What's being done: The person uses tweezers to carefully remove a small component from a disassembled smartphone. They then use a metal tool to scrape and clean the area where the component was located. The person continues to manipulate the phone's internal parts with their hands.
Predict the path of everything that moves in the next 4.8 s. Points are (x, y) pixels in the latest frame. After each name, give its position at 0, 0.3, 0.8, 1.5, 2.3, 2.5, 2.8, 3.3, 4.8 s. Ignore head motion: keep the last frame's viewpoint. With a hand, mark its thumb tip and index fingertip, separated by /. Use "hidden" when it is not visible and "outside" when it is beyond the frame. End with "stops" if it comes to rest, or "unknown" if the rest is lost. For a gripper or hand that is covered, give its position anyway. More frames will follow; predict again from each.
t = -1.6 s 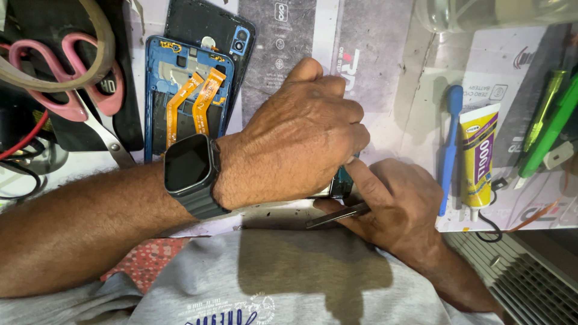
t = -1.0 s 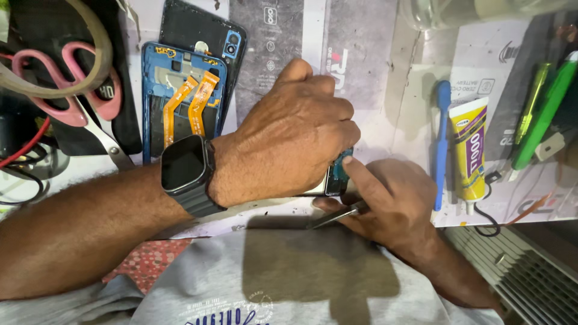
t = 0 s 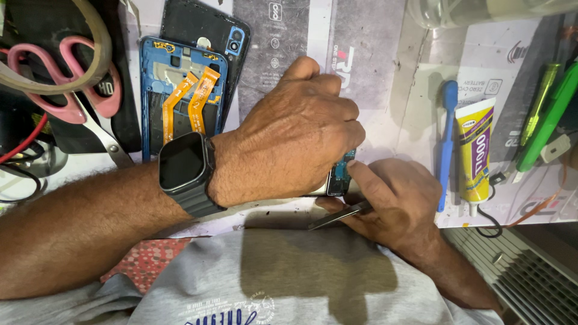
right hand: (320, 202)/(353, 164) (320, 203)/(354, 164) (320, 201)/(354, 162) (321, 201)/(355, 163) (322, 198)/(345, 156) stops

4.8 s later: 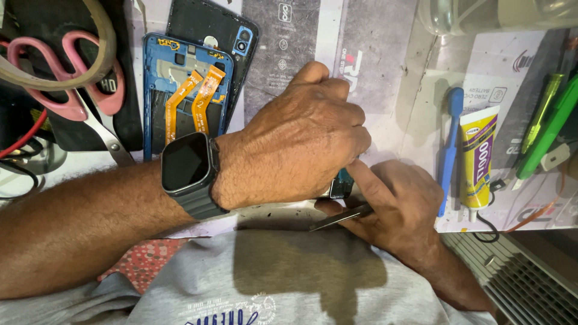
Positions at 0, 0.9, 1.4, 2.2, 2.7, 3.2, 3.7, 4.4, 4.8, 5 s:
right hand: (324, 201)/(349, 157) (320, 203)/(348, 156) (324, 202)/(349, 159) (324, 201)/(349, 159) (323, 202)/(348, 156) (322, 204)/(348, 156) (325, 203)/(350, 160) (324, 205)/(355, 165) (324, 204)/(358, 168) (324, 200)/(365, 169)

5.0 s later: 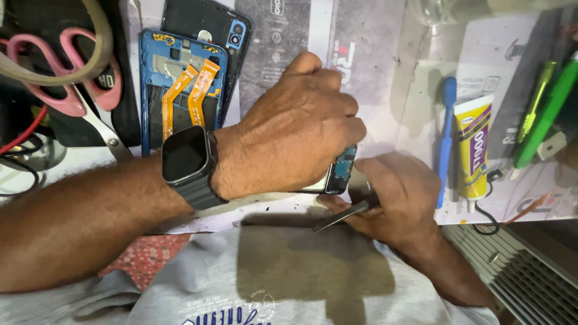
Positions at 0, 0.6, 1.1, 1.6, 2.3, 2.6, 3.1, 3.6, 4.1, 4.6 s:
metal tweezers: (345, 215) (365, 190) (383, 137) (384, 87) stops
opened smartphone with white battery: (327, 177) (327, 177) (312, 168) (321, 165) (331, 170) (323, 156) (317, 165) (317, 170) (315, 172) (306, 176)
left hand: (334, 148)/(330, 149) (330, 161)/(340, 124) (291, 185)/(306, 132) (304, 187)/(308, 131) (346, 151)/(334, 115) (344, 125)/(343, 106) (330, 144)/(335, 138) (330, 151)/(338, 145) (332, 150)/(335, 150) (328, 154)/(332, 149)
right hand: (322, 195)/(362, 163) (345, 172)/(376, 156) (389, 148)/(431, 125) (345, 166)/(371, 142) (372, 128)/(363, 103) (370, 126)/(359, 101) (372, 140)/(366, 99) (380, 133)/(372, 102) (377, 140)/(372, 113) (367, 130)/(358, 122)

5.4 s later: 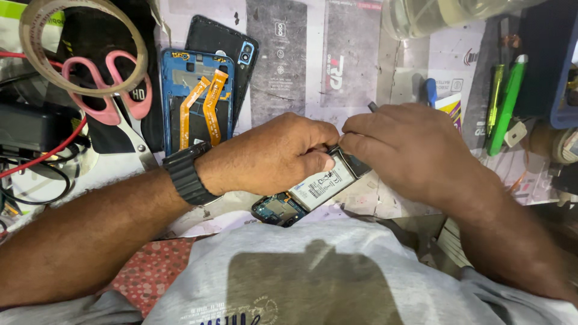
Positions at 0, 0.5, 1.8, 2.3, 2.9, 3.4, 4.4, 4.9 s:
opened smartphone with white battery: (314, 186) (312, 189) (303, 198) (308, 189) (310, 184) (312, 185) (315, 181) (310, 185)
left hand: (328, 165)/(332, 159) (329, 166)/(332, 160) (312, 168)/(322, 166) (313, 166)/(321, 164) (328, 157)/(334, 155) (328, 154)/(336, 151) (330, 148)/(337, 146) (330, 147)/(336, 148)
right hand: (364, 155)/(348, 140) (363, 161)/(349, 141) (341, 150)/(344, 151) (354, 152)/(355, 144) (350, 152)/(361, 142) (351, 147)/(361, 140) (349, 143)/(359, 136) (345, 145)/(356, 139)

